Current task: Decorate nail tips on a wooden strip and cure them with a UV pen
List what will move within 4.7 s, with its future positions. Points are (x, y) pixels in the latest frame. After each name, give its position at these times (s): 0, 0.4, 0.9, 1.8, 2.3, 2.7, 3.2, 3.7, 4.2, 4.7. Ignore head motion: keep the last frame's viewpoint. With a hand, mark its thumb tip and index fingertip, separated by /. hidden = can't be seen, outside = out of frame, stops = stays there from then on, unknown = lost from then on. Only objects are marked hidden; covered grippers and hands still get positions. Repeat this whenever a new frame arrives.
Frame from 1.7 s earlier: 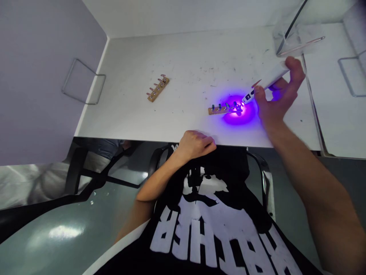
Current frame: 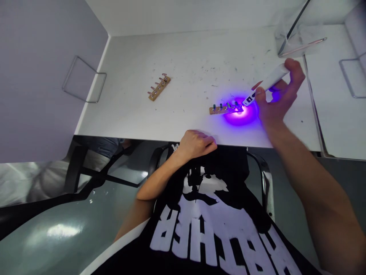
white UV pen: (266, 84) (266, 83) (267, 83) (276, 87) (258, 86) (265, 88) stops
wooden strip with green nail tips: (226, 109) (226, 109) (226, 109) (226, 109) (227, 108) (226, 107) (273, 97) hidden hidden hidden
left hand: (213, 140)/(205, 146) (212, 140)/(205, 146) (212, 140)/(205, 147) (210, 128)/(205, 128) (213, 114)/(210, 108) (207, 112)/(207, 105) (205, 102)/(211, 84) unknown
right hand: (255, 97)/(287, 66) (254, 94)/(285, 64) (258, 90)/(287, 63) (272, 88)/(285, 80) (253, 87)/(262, 91) (273, 75)/(270, 81) (305, 77)/(297, 75) unknown

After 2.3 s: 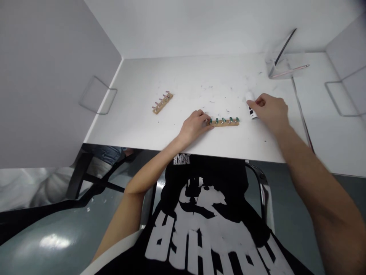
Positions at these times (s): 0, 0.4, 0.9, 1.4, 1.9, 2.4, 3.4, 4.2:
wooden strip with green nail tips: (224, 122) (221, 123) (242, 129) (288, 135) (293, 149) (305, 169) hidden hidden
left hand: (211, 127)/(209, 122) (205, 126)/(205, 121) (198, 125)/(201, 114) (227, 134)/(238, 118) (230, 149)/(237, 128) (231, 165)/(247, 151) (245, 227)/(250, 192) unknown
right hand: (248, 104)/(256, 107) (265, 95)/(262, 100) (288, 101)/(283, 98) (296, 141)/outside (301, 154)/outside (309, 163)/outside unknown

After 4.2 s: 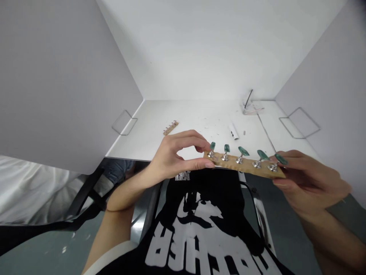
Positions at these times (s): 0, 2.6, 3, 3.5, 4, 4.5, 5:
wooden strip with green nail tips: (242, 163) (228, 165) (216, 152) (215, 147) stops
left hand: (212, 171)/(212, 154) (208, 171)/(207, 156) (205, 155)/(204, 149) (205, 148)/(205, 144) stops
right hand: (262, 178)/(280, 161) (245, 170)/(248, 160) (228, 159)/(227, 154) (226, 152)/(226, 148) stops

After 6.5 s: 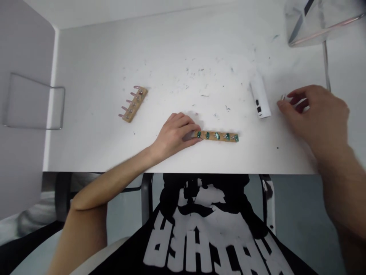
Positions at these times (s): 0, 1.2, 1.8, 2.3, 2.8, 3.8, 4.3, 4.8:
white UV pen: (260, 95) (261, 97) (279, 67) (250, 99) (237, 117) (232, 114) (232, 115) (228, 115)
right hand: (282, 107)/(287, 100) (261, 106)/(266, 99) (282, 95)/(264, 106) (239, 121)/(246, 101) (212, 138)/(214, 125) (214, 137)/(221, 110) (214, 137)/(221, 110) (207, 139)/(216, 114)

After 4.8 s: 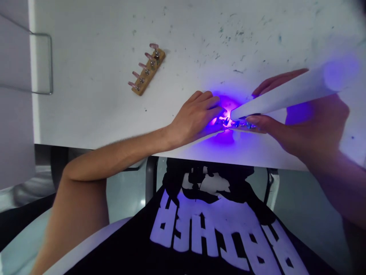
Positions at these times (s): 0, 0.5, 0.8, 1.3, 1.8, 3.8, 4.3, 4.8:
white UV pen: (286, 93) (273, 98) (271, 100) (271, 98) (272, 98) hidden (310, 103) (310, 110)
right hand: (248, 123)/(258, 94) (240, 124)/(256, 95) stops

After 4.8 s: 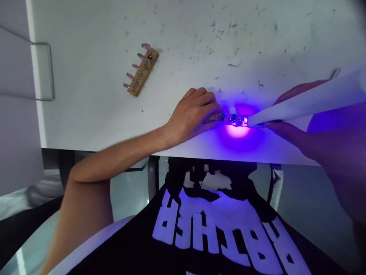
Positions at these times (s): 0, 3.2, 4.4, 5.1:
white UV pen: (308, 102) (343, 102) (333, 99) (338, 103)
right hand: (259, 126)/(280, 96) (275, 127)/(308, 98) (269, 127)/(302, 95) unknown

